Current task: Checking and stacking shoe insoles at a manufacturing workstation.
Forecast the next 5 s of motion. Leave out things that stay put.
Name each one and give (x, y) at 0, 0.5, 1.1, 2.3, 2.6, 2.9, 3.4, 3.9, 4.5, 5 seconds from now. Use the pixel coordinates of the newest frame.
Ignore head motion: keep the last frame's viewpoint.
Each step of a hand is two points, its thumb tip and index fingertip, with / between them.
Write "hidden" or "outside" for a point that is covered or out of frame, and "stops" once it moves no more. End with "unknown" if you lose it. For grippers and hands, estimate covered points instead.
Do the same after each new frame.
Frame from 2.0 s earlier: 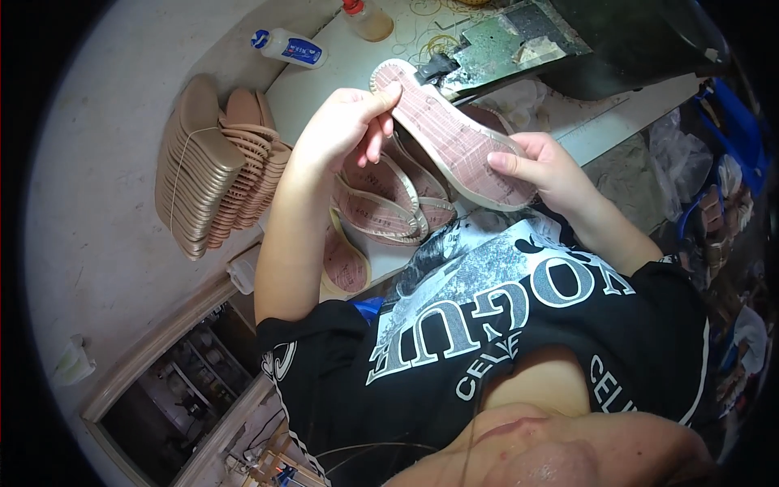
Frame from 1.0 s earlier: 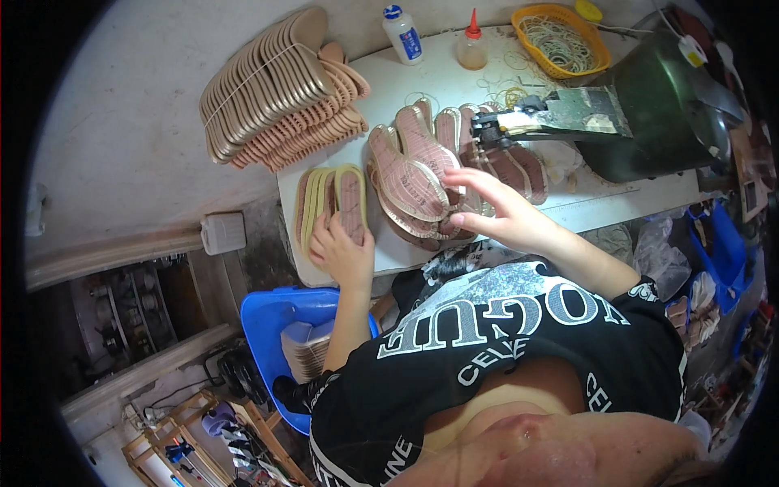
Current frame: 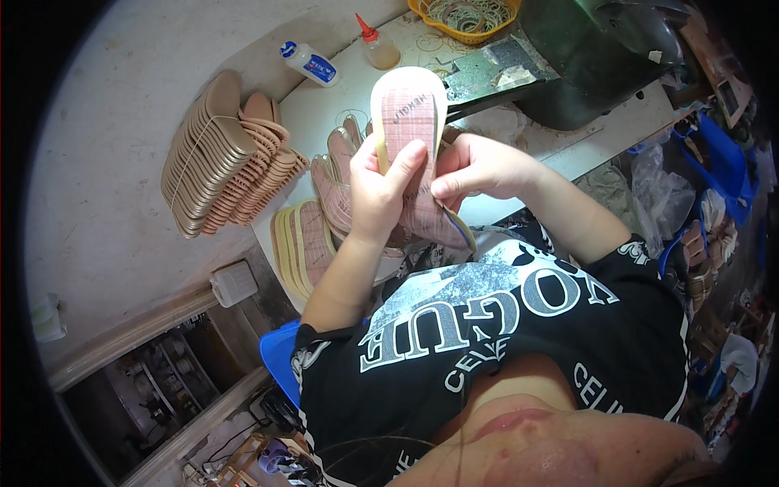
pink insole with gold trim: (416, 164) (400, 144) (419, 128) (387, 146) (393, 175) (403, 172) (387, 177) (387, 189) (400, 193) (410, 193)
left hand: (415, 144)/(413, 128) (394, 110)/(378, 104) (405, 85)/(385, 94) (398, 157)/(384, 130) (392, 166)/(382, 151) (381, 158)/(359, 137) (382, 171)/(379, 148) (391, 187)/(383, 166) (405, 188)/(400, 165) (427, 198)/(421, 171)
right hand: (436, 188)/(430, 197) (430, 172)/(422, 178) (447, 169)/(437, 170) (421, 178)/(409, 187) (436, 201)/(427, 209) (447, 203)/(432, 203) (459, 172)/(462, 153) (460, 172)/(458, 161) stops

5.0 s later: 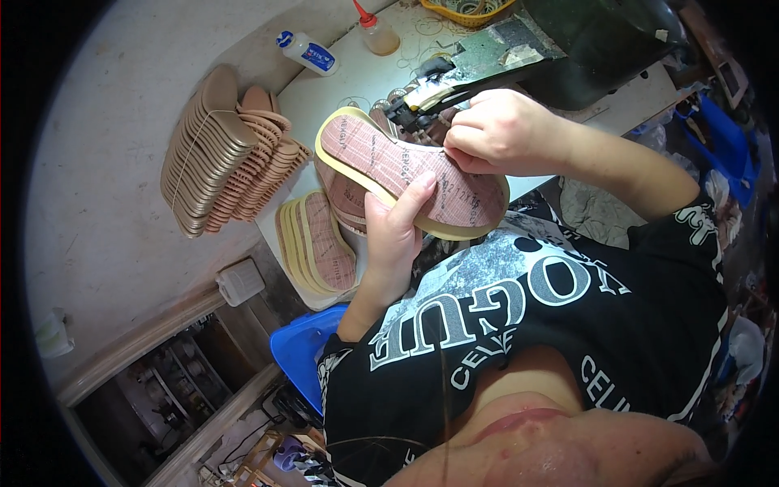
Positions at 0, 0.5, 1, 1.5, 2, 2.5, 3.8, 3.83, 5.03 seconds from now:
pink insole with gold trim: (411, 174) (406, 132) (415, 109) (399, 107) (387, 111) (397, 147) (432, 113) (432, 112) (392, 137)
left hand: (428, 179)/(421, 152) (383, 116)/(385, 107) (399, 81)/(398, 87) (413, 93)/(413, 84) (404, 95)/(392, 96) (406, 97)/(396, 115) (394, 69)/(380, 107) (394, 70)/(379, 108) (410, 106)/(395, 120)
right hand: (458, 155)/(459, 142) (455, 186)/(435, 191) (446, 144)/(425, 147) (434, 110)/(414, 118) (432, 93)/(415, 115) (423, 86)/(414, 98) (454, 149)/(441, 158) (452, 144)/(439, 154) (432, 87)/(415, 108)

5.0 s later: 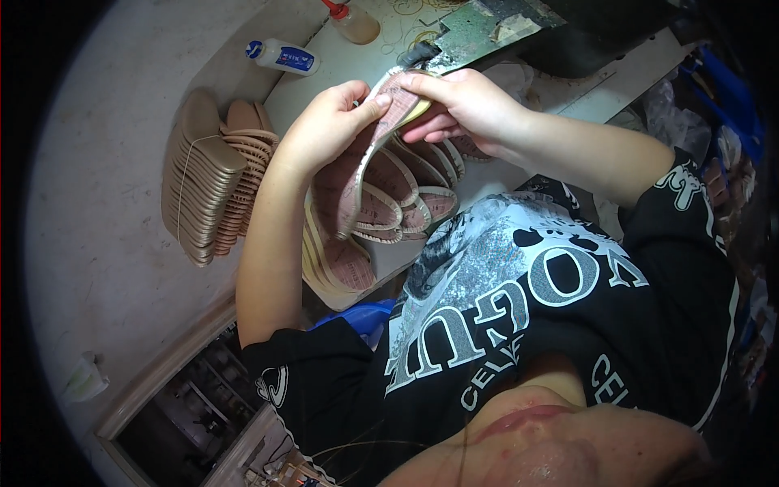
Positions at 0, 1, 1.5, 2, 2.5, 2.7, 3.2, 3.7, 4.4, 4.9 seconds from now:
pink insole with gold trim: (377, 136) (436, 122) (363, 179) (357, 175) (386, 167) stops
pink insole with gold trim: (343, 256) (343, 256) (343, 256) (343, 256) (334, 237) (299, 251) (351, 168) (383, 137) (370, 159) (393, 125)
left hand: (390, 100)/(380, 117) (391, 74)/(368, 118) (323, 138)/(341, 125) (304, 196)/(295, 185) (364, 257)/(328, 248) (341, 262)/(295, 260) (368, 169)/(346, 146) (404, 141)/(398, 125) (334, 118)/(333, 112) (366, 81)/(360, 81)
right hand: (406, 78)/(396, 102) (468, 125)/(457, 141) (403, 229)/(413, 220) (391, 203)/(378, 171) (431, 214)/(419, 204) (437, 204)/(428, 203) (415, 176)/(395, 177) (426, 166)/(431, 173) (459, 154)/(443, 150) (438, 158)/(417, 150)

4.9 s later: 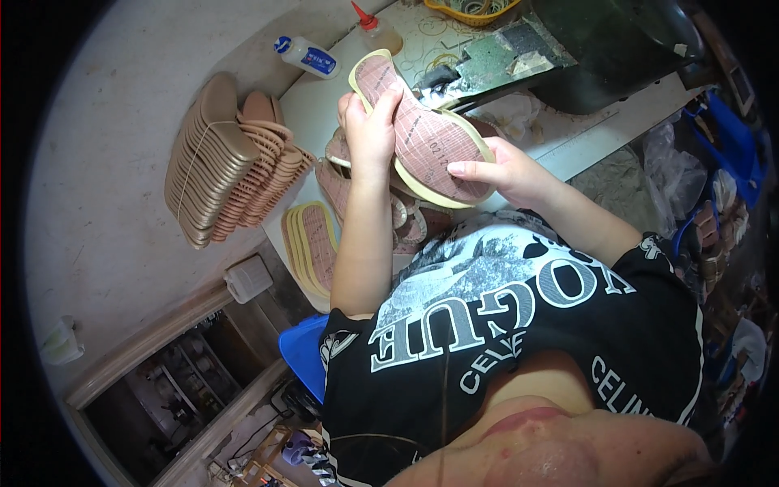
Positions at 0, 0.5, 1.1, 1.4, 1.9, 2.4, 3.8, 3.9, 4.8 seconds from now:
pink insole with gold trim: (417, 134) (429, 119) (425, 127) (415, 116) (392, 135) (444, 148) (433, 105) (432, 106) (381, 163)
left hand: (394, 89)/(385, 88) (407, 73)/(387, 81) (422, 100)/(405, 61) (423, 111)/(404, 97) (402, 103)/(387, 109) (420, 102)/(412, 141) (425, 112)/(422, 79) (425, 110)/(421, 80) (403, 92)/(392, 118)
right hand: (455, 170)/(434, 160) (464, 171)/(449, 166) (443, 142)/(427, 152) (440, 119)/(421, 128) (426, 104)/(413, 119) (433, 143)/(426, 138) (439, 120)/(423, 134) (440, 120)/(424, 135) (420, 94)/(409, 110)

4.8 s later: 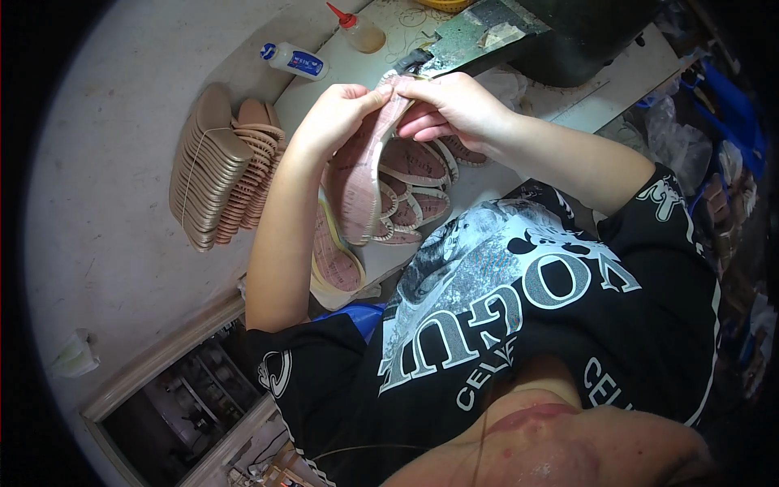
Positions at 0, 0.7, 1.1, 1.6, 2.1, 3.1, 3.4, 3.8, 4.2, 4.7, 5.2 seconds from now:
pink insole with gold trim: (368, 158) (451, 146) (402, 161) (373, 151) (362, 151) (341, 151) stops
pink insole with gold trim: (335, 253) (335, 253) (334, 239) (333, 228) (330, 194) (462, 136) (446, 114) (399, 117) (422, 106) (427, 96) (417, 98)
left hand: (388, 85)/(381, 112) (395, 97)/(383, 144) (319, 98)/(333, 125) (354, 242)/(318, 245) (360, 209)/(325, 177) (442, 117)/(451, 97) (444, 121)/(437, 105) (383, 77)/(376, 69) (404, 59)/(394, 66) (406, 50)/(386, 64) (382, 53)/(384, 69)
right hand: (402, 84)/(395, 102) (484, 143)/(475, 156) (407, 143)/(392, 166) (444, 193)/(411, 155) (516, 113)/(475, 99) (471, 144)/(451, 131) (462, 147)/(462, 146) (456, 166)/(438, 154) (464, 140)/(448, 137) (471, 125)/(458, 125) (454, 123)/(441, 146)

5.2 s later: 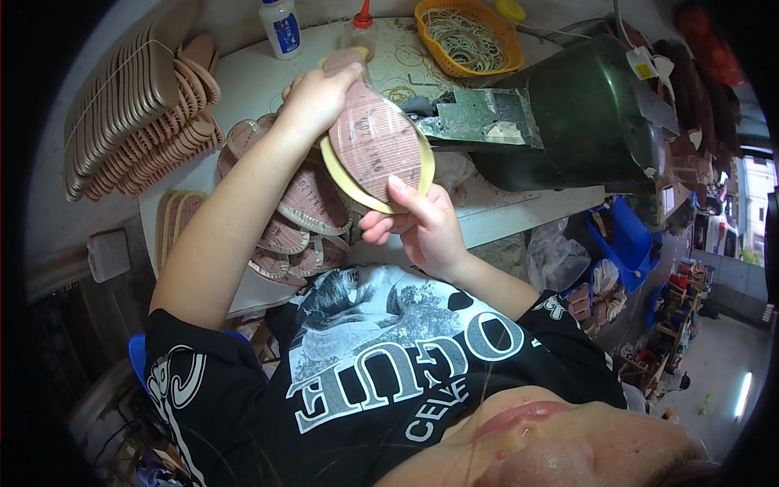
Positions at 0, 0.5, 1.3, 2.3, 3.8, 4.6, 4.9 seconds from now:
pink insole with gold trim: (371, 134) (366, 120) (394, 175) (368, 151) (348, 127) (364, 205) (393, 195)
left hand: (358, 67)/(339, 82) (368, 98)/(371, 77) (415, 188)/(413, 149) (363, 113)/(345, 106) (367, 115)/(355, 105) (385, 135)/(369, 161) (393, 133)/(367, 169)
right hand: (401, 180)/(372, 197) (383, 217)/(362, 214) (498, 137)/(493, 142) (395, 213)/(367, 210) (414, 126)/(376, 130) (403, 139)/(386, 143) (410, 178)/(398, 178)

